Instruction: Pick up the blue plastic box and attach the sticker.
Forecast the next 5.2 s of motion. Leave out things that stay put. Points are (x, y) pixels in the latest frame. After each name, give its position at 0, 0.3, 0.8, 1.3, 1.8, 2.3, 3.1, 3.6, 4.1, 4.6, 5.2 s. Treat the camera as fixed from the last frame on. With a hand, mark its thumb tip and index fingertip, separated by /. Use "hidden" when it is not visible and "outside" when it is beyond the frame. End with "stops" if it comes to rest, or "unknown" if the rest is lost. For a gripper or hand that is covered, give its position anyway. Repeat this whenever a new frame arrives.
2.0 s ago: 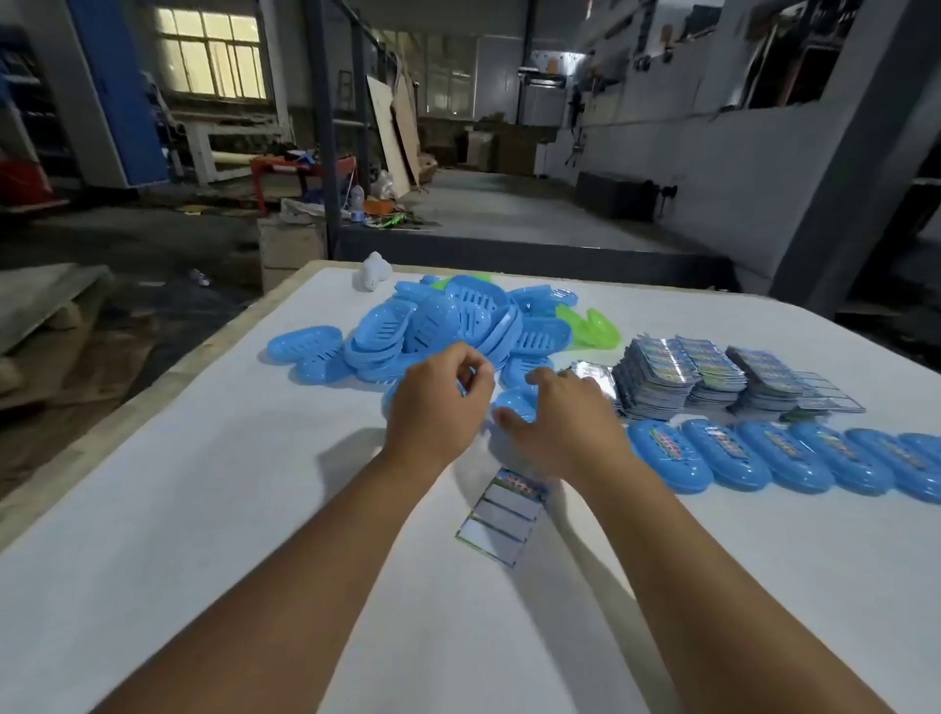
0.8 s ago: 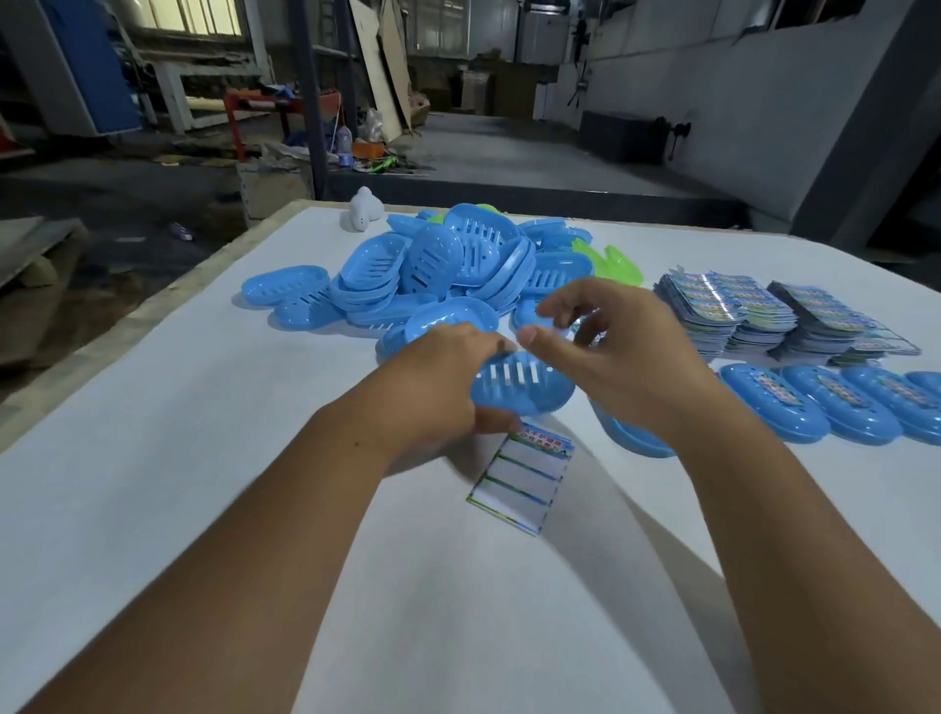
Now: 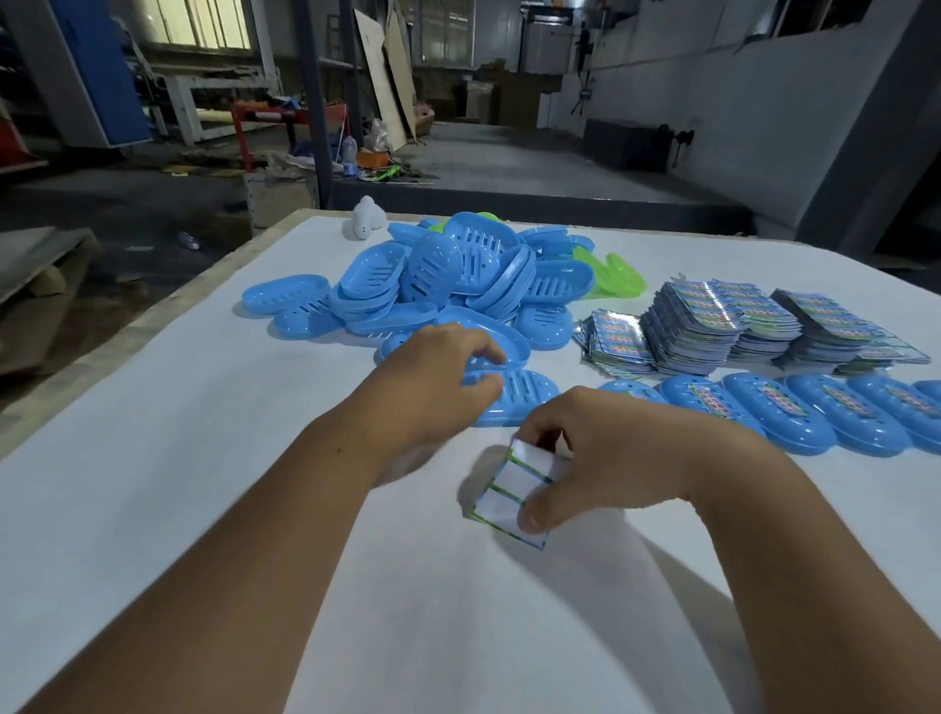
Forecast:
white sticker backing sheet with green lines: (522, 490) (523, 397) (534, 370) (541, 367) (528, 366) (521, 388) (520, 400) (518, 401) (516, 359) (523, 371) (520, 378)
small colorful sticker: (548, 390) (551, 366) (530, 323) (535, 321) (531, 321) hidden hidden hidden (520, 309) (529, 311) (528, 319)
left hand: (499, 376)/(506, 360) (545, 331)/(520, 367) (500, 317)/(504, 331) (495, 312)/(503, 332) (498, 316)/(506, 331) (514, 329)/(521, 342) (520, 336)/(528, 350) (520, 334)/(527, 349) (485, 302)/(494, 325) (534, 312)/(522, 321) (535, 333)/(522, 322)
right hand: (520, 525)/(525, 471) (506, 435)/(525, 373) (549, 326)/(550, 325) (557, 320)/(551, 321) (544, 322)/(564, 321) (532, 335)/(525, 354) (541, 348)/(527, 367) (537, 349)/(519, 357) (545, 305)/(531, 324) (533, 317)/(520, 338) (530, 321)/(521, 349)

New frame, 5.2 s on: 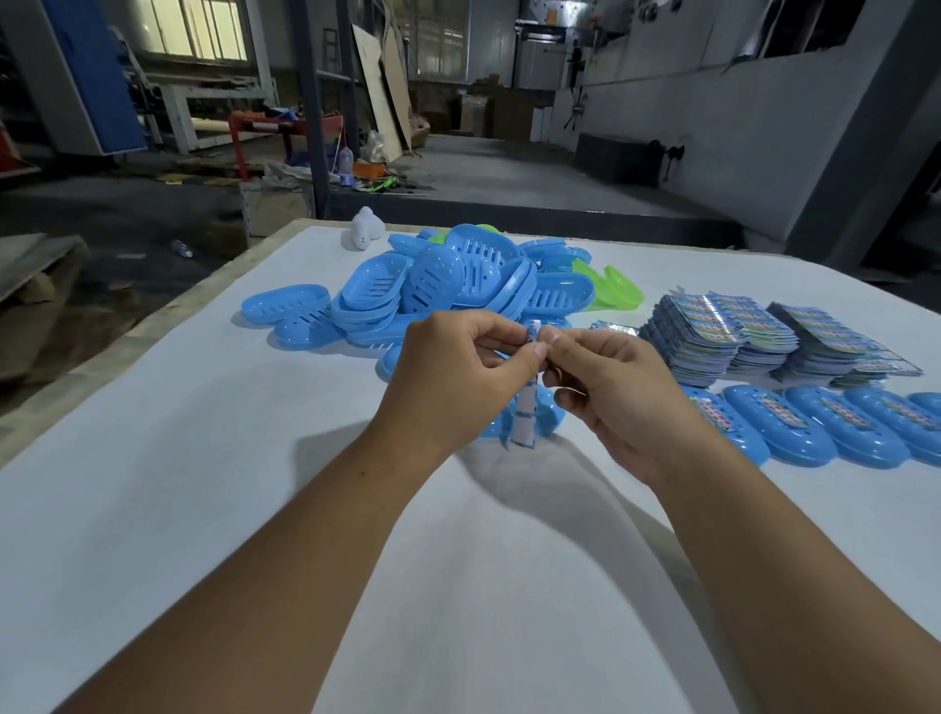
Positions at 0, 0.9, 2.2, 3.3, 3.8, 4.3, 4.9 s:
white sticker backing sheet with green lines: (526, 390) (515, 403) (451, 410) (260, 444) stops
small colorful sticker: (534, 331) (517, 344) (431, 258) (502, 330) (513, 349) (513, 353) (510, 376)
left hand: (541, 345)/(527, 334) (519, 343)/(509, 360) (404, 264)/(410, 279) (476, 321)/(479, 322) (486, 329)/(489, 326) (491, 344)/(478, 375) (509, 372)/(477, 395)
right hand: (536, 333)/(528, 361) (530, 343)/(521, 370) (489, 361)/(487, 383) (546, 321)/(544, 355) (529, 362)/(542, 372) (540, 346)/(538, 367) (517, 361)/(543, 392)

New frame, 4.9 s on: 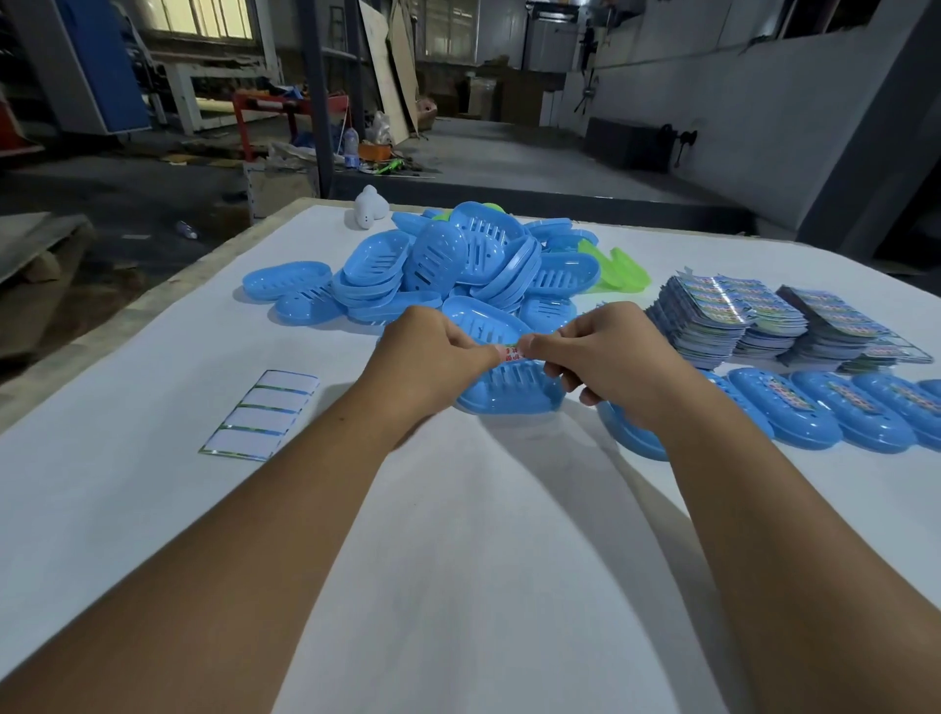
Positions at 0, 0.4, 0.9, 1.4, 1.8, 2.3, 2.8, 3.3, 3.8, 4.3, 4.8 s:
blue slotted plastic box: (509, 387) (509, 387) (509, 387) (508, 397) (507, 398) (511, 394) (515, 418) (592, 415) hidden hidden hidden
small colorful sticker: (512, 353) (504, 341) (508, 364) (509, 373) (513, 380) (517, 389) (522, 398) hidden hidden hidden hidden
blue slotted plastic box: (487, 324) (487, 324) (487, 324) (487, 324) (487, 324) (487, 324) (487, 324) (487, 324) (487, 324) (503, 331) (504, 374)
left hand: (510, 349)/(478, 372) (504, 335)/(472, 355) (516, 363)/(477, 372) (506, 366)/(470, 382) (502, 361)/(468, 370) (505, 357)/(463, 358) (474, 304)/(455, 326) (483, 320)/(459, 342) (471, 331)/(467, 336) (485, 323)/(481, 326) (487, 313)/(490, 330)
right hand: (519, 338)/(545, 370) (512, 320)/(528, 354) (519, 352)/(552, 389) (517, 362)/(551, 397) (519, 364)/(554, 398) (512, 364)/(556, 379) (481, 414)/(483, 354) (554, 390)/(586, 364) (615, 388)/(607, 353) (555, 371)/(554, 327) (496, 411)/(509, 328)

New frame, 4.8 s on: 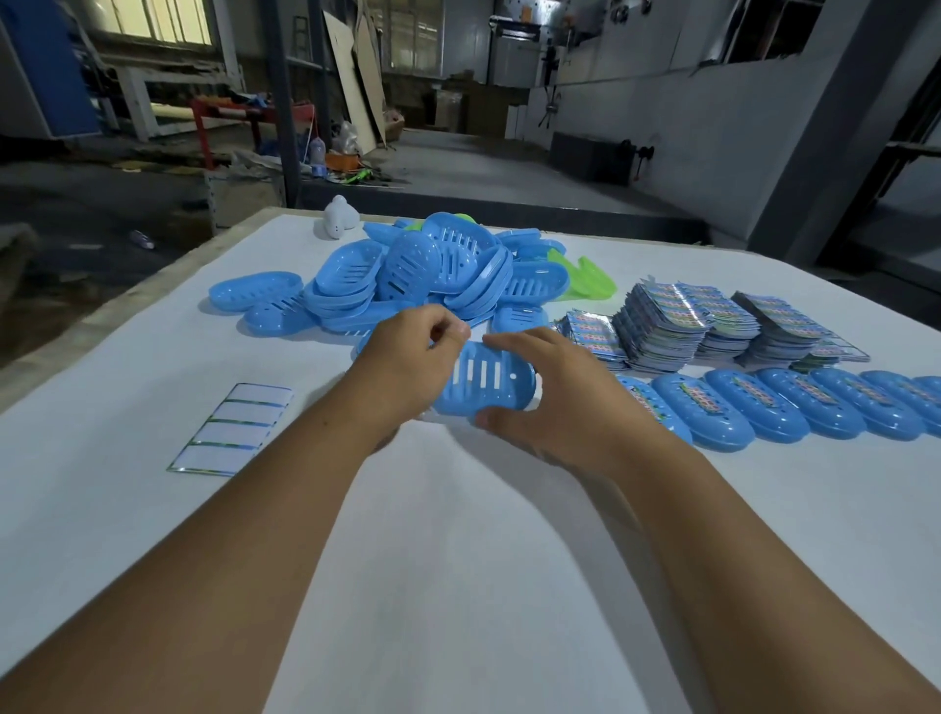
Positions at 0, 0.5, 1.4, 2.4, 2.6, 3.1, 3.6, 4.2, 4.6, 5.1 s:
blue slotted plastic box: (482, 380) (493, 401) stops
sheet of colorful stickers: hidden hidden (578, 329) (461, 323) (469, 334) (500, 358) (511, 362) (513, 382) (512, 388) (472, 362)
left hand: (463, 321)/(467, 337) (494, 397)/(493, 369) (496, 373)/(491, 368) (443, 313)/(444, 343) (457, 318)/(456, 336) (460, 311)/(465, 337) (471, 313)/(472, 344) (485, 326)/(491, 341) (488, 335)/(495, 345) (453, 299)/(467, 322)
right hand: (475, 417)/(485, 334) (543, 357)/(545, 329) (575, 354)/(599, 362) (465, 355)/(471, 357) (462, 332)/(477, 344) (518, 310)/(554, 312) (517, 316)/(545, 315) (500, 328)/(483, 341) (508, 340)/(509, 364) (495, 318)/(512, 284)

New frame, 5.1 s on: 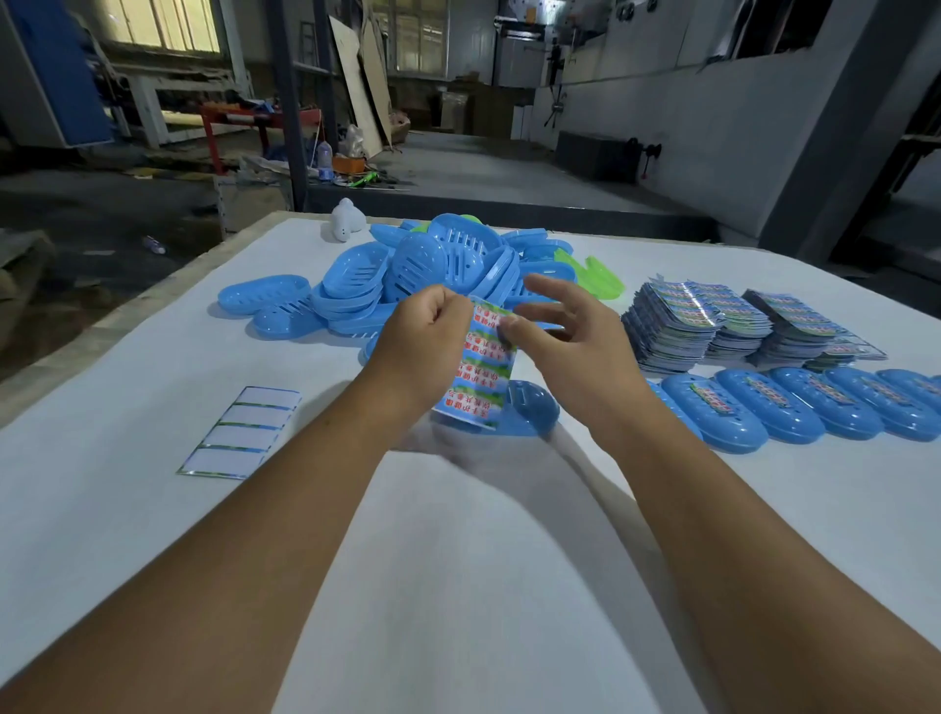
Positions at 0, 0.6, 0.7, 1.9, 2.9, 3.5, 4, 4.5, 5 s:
sheet of colorful stickers: (479, 364) (491, 324) (494, 319) (513, 365) (514, 384) (446, 380) (374, 413) hidden hidden
small colorful sticker: hidden (481, 286) (489, 280) (510, 320) (507, 331) (498, 342) (500, 349) (499, 352) (497, 357)
left hand: (460, 300)/(474, 323) (481, 304)/(457, 287) (480, 299)/(462, 285) (485, 303)/(493, 327) (488, 318)/(491, 336) (422, 304)/(413, 330) (357, 343)/(332, 353) (503, 348)/(497, 360) (494, 354)/(497, 363)
right hand: (503, 319)/(519, 284) (504, 349)/(507, 323) (500, 343)/(508, 327) (513, 316)/(533, 324) (518, 338)/(509, 358) (522, 344)/(513, 362) (516, 352)/(516, 376) (505, 353)/(504, 384) (505, 354)/(505, 381)

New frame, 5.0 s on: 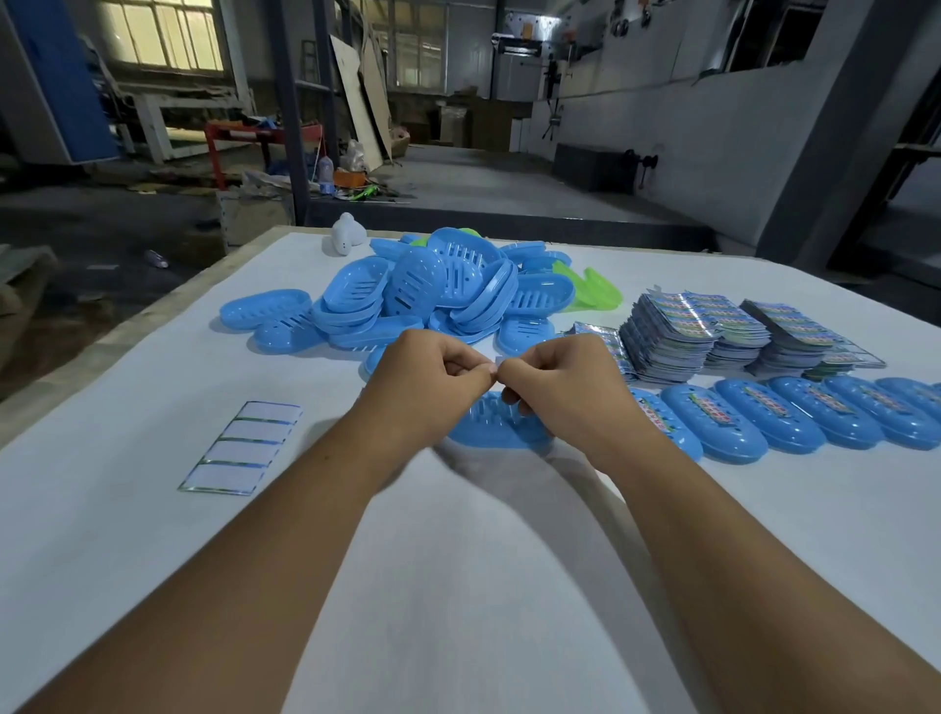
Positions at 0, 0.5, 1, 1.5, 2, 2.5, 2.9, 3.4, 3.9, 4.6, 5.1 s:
blue slotted plastic box: (497, 421) (497, 421) (497, 421) (501, 424) (504, 425) (506, 426) (502, 424) (518, 431) hidden hidden hidden
small colorful sticker: (496, 369) (491, 351) (497, 376) (501, 403) (501, 403) (501, 404) (502, 404) (526, 403) hidden hidden hidden
left hand: (492, 366)/(495, 375) (475, 352)/(468, 370) (482, 367)/(463, 390) (497, 395)/(471, 415) (499, 400)/(484, 412) (502, 386)/(464, 394) (501, 393)/(453, 389) (463, 348)/(443, 352) (461, 351)/(443, 360) (403, 362)/(386, 338) (430, 374)/(397, 356)
right hand: (504, 366)/(503, 393) (514, 357)/(505, 377) (506, 370)/(530, 401) (503, 394)/(543, 419) (508, 399)/(542, 421) (506, 397)/(540, 411) (501, 394)/(525, 386) (490, 419)/(509, 387) (585, 407)/(584, 372) (539, 394)/(516, 371) (517, 385)/(509, 368)

